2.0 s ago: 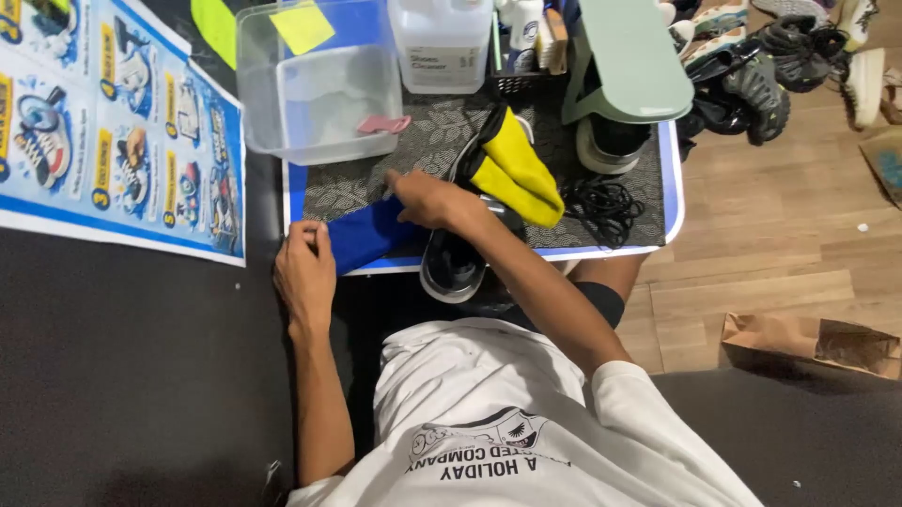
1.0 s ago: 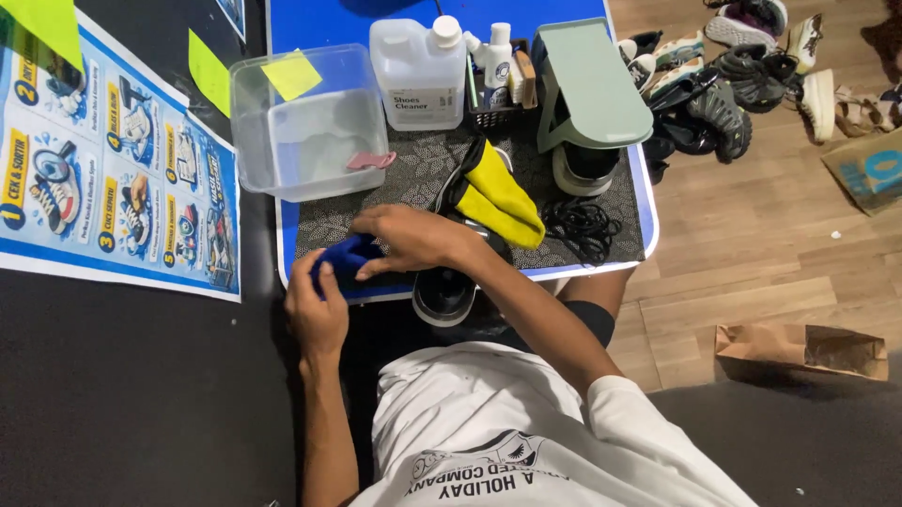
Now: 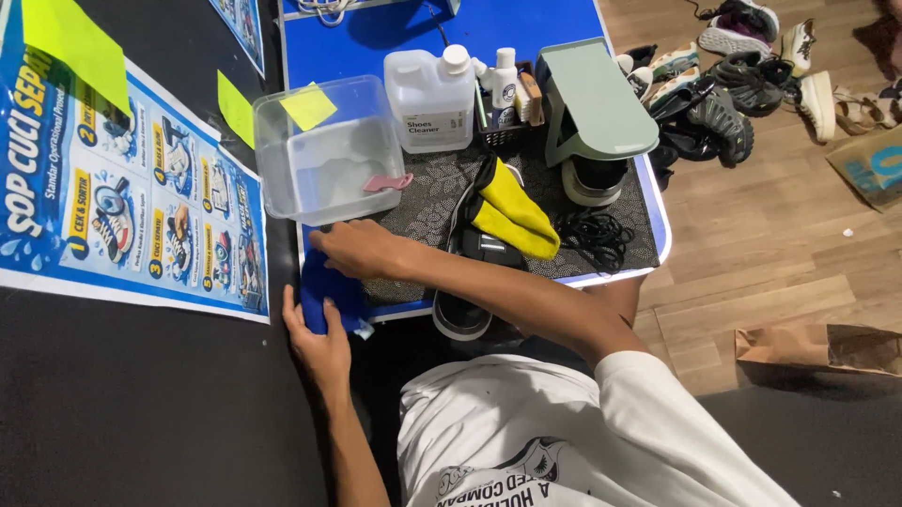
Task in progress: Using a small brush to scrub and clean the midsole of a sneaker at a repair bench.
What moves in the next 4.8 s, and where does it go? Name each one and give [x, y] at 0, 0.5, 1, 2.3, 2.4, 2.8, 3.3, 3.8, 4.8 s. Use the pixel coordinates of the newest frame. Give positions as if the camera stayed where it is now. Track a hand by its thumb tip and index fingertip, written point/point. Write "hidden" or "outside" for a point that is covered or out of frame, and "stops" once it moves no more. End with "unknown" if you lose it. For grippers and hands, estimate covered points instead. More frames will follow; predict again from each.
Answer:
blue cloth: [333, 286] [329, 270] [317, 271] [316, 262] [316, 260] [325, 270] stops
yellow cloth with black trim: [512, 211] [512, 211] [512, 211] [512, 211] [512, 211] [512, 211] [505, 206] [481, 231] [439, 289]
left hand: [328, 302]/[287, 287] [323, 286]/[303, 264] [315, 299]/[307, 283] [369, 294]/[340, 270] [369, 286]/[339, 260] [373, 283]/[346, 262] [378, 284]/[354, 263] [398, 307]/[408, 275] [425, 320]/[427, 272]
right hand: [329, 259]/[318, 239] [350, 247]/[342, 221] [327, 245]/[318, 228] [436, 253]/[422, 228] [487, 248]/[469, 224] [497, 264]/[499, 228] [519, 246]/[520, 214] [509, 249]/[504, 234] [445, 334]/[452, 321]

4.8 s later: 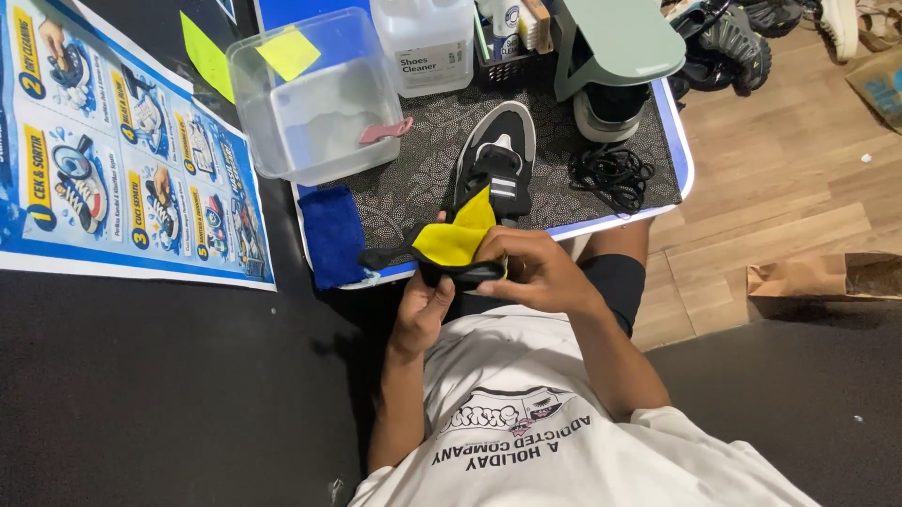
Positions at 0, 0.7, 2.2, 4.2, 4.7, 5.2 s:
yellow cloth with black trim: [457, 242] [532, 196] [561, 248] [561, 59] [569, 125] [550, 101]
left hand: [445, 276]/[443, 224] [430, 223]/[417, 191] [544, 253]/[554, 227] [483, 77]/[499, 59] [489, 72]/[493, 54] [477, 90]/[491, 73]
right hand: [469, 288]/[476, 274] [680, 185]/[662, 179] [567, 254]/[572, 246] [665, 44]/[697, 32] [662, 26]/[670, 15] unknown

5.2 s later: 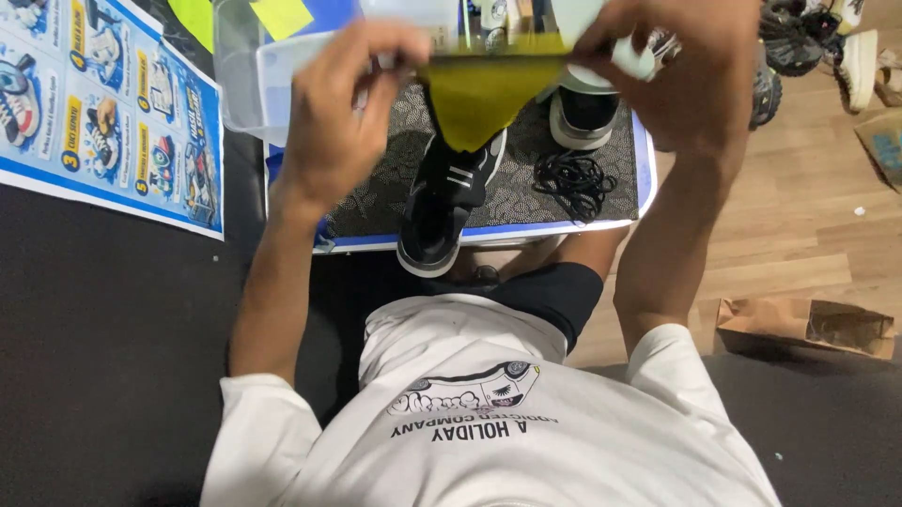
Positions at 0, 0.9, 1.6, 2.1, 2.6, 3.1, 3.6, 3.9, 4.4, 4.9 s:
yellow cloth with black trim: [486, 92] [491, 70] [521, 124] [497, 70] [482, 179] [469, 173] [469, 177] [474, 171] [472, 154] [470, 148]
left hand: [409, 68]/[418, 53] outside unknown

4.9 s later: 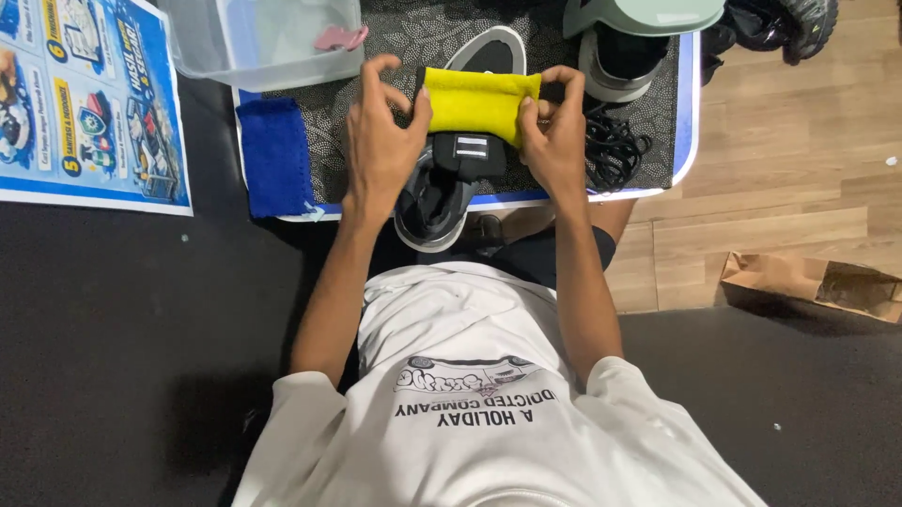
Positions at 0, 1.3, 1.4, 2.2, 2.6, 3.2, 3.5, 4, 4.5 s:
yellow cloth with black trim: [481, 103] [264, 147] [269, 149] [260, 149] stops
left hand: [421, 96]/[393, 62] [245, 170]/[237, 159] [245, 168]/[226, 154] [270, 170]/[261, 148] [332, 166]/[330, 146] [426, 146]/[428, 110] [388, 119]/[395, 99] [400, 130]/[403, 109] [385, 121]/[387, 104]
right hand: [526, 98]/[538, 84] [427, 155]/[427, 121] [429, 159]/[428, 126] [503, 156]/[500, 138] [499, 142]/[504, 113] [438, 180]/[440, 159] [425, 188]/[452, 183] [430, 170]/[430, 145] [565, 186]/[564, 180]

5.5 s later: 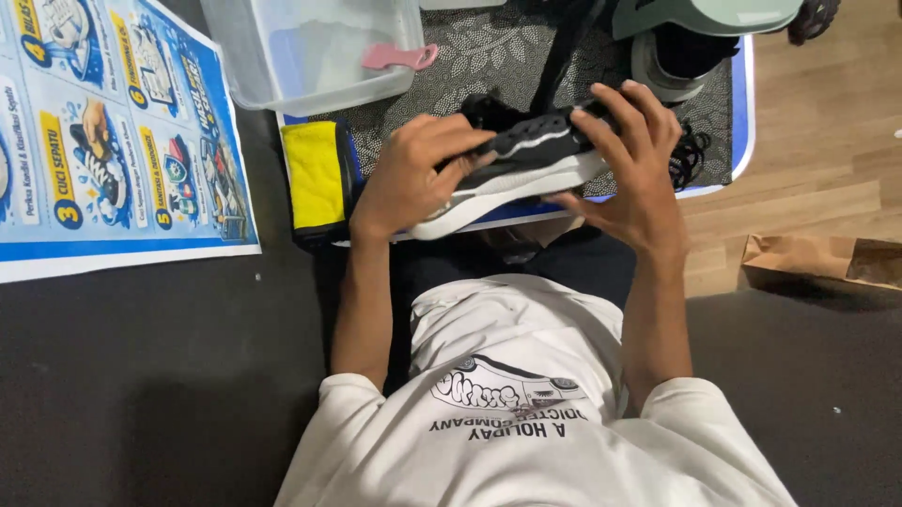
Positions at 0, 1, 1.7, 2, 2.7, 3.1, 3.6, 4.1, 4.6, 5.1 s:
black sneaker with white sole: [519, 163] [513, 149] [525, 151] [524, 153] [521, 139] [517, 139] [511, 141] [499, 132] [491, 129] [490, 125]
small pink brush: [399, 58] [399, 58] [399, 58] [399, 58] [399, 58] [399, 58] [399, 58] [399, 58] [399, 58] [336, 11]
left hand: [489, 154]/[503, 146] [393, 148]/[415, 132] [505, 142]/[479, 135] [496, 146]/[485, 129] [483, 151]/[481, 126] [488, 151]/[492, 127] [472, 167]/[452, 132] [429, 136]/[438, 131] [403, 150]/[419, 126] [406, 147]/[418, 125]
right hand: [549, 182]/[576, 112] [544, 180]/[574, 89] [550, 176]/[568, 119] [537, 167]/[554, 91] [528, 138]/[537, 98] [526, 140]/[525, 123] [531, 131]/[543, 121] [534, 84]/[554, 76] [457, 77]/[443, 22] [353, 17]/[364, 14]

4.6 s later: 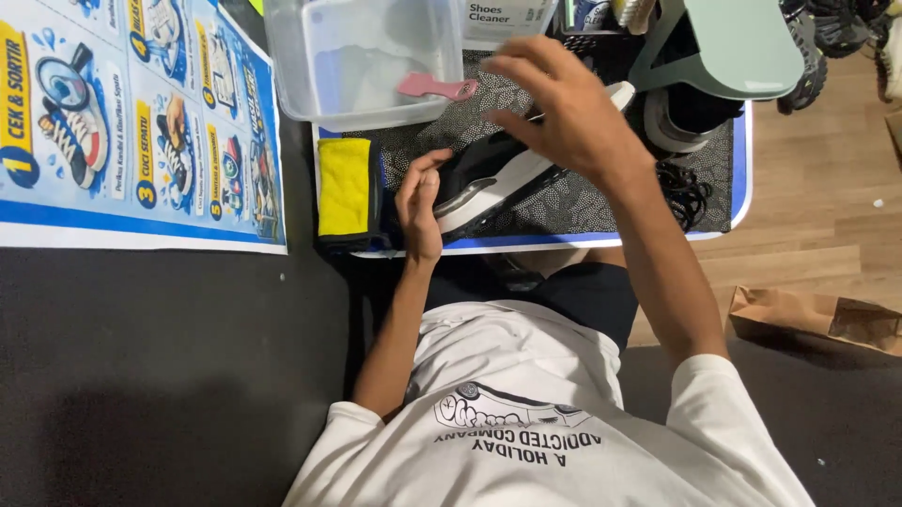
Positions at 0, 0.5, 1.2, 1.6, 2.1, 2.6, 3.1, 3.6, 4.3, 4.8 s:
small pink brush: [437, 87] [383, 45] [345, 43] [424, 16] [444, 84] [443, 72] [450, 57] [433, 76] [436, 70] [432, 65]
left hand: [431, 174]/[447, 153] [434, 171]/[446, 153] [439, 173]/[453, 153] [439, 175]/[453, 156] [439, 174]/[453, 151] [440, 178]/[461, 165] [440, 178]/[462, 166] [441, 184]/[461, 171] [442, 188]/[460, 174] [454, 189]/[461, 170]
right hand: [491, 114]/[486, 65] [399, 52]/[409, 50] [374, 56]/[387, 56] [442, 38]/[445, 42] [498, 78]/[477, 70] [514, 84]/[509, 89] [502, 42]/[516, 57] [497, 61]/[483, 78] [494, 110]/[484, 99] [493, 84]/[482, 79]

